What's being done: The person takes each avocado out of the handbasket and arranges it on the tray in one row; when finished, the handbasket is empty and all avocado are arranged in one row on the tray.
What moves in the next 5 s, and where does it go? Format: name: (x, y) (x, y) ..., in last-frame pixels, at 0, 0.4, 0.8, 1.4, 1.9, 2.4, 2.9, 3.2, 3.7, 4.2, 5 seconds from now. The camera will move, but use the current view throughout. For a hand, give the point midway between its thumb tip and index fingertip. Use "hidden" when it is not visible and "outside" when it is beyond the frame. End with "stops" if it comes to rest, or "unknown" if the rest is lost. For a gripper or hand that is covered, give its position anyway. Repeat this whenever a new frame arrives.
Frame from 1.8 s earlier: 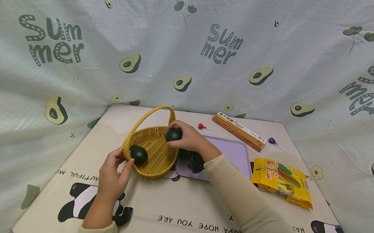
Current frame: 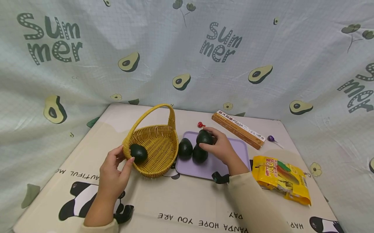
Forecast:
dark green avocado: (205, 138) (211, 143) (215, 146) (216, 150) stops
right hand: (198, 136) (205, 140) (209, 144) (211, 149) (211, 151) (210, 152) (211, 149) (211, 148) (207, 144) (200, 140) (189, 136)

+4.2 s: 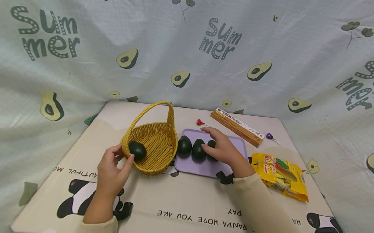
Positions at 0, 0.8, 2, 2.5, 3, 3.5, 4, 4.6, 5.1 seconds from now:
right hand: (199, 137) (188, 133) (165, 134) (153, 137) (142, 138) (136, 143) (131, 144) (128, 149) (128, 151)

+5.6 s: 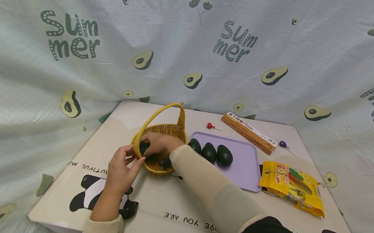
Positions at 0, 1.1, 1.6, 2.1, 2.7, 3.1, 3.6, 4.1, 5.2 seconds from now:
dark green avocado: (146, 148) (158, 142) (169, 139) (179, 141) (196, 144) (213, 146) (228, 146) (238, 150) (242, 159)
right hand: (138, 151) (148, 143) (159, 140) (168, 142) (186, 146) (202, 145) (219, 145) (229, 148) (235, 156)

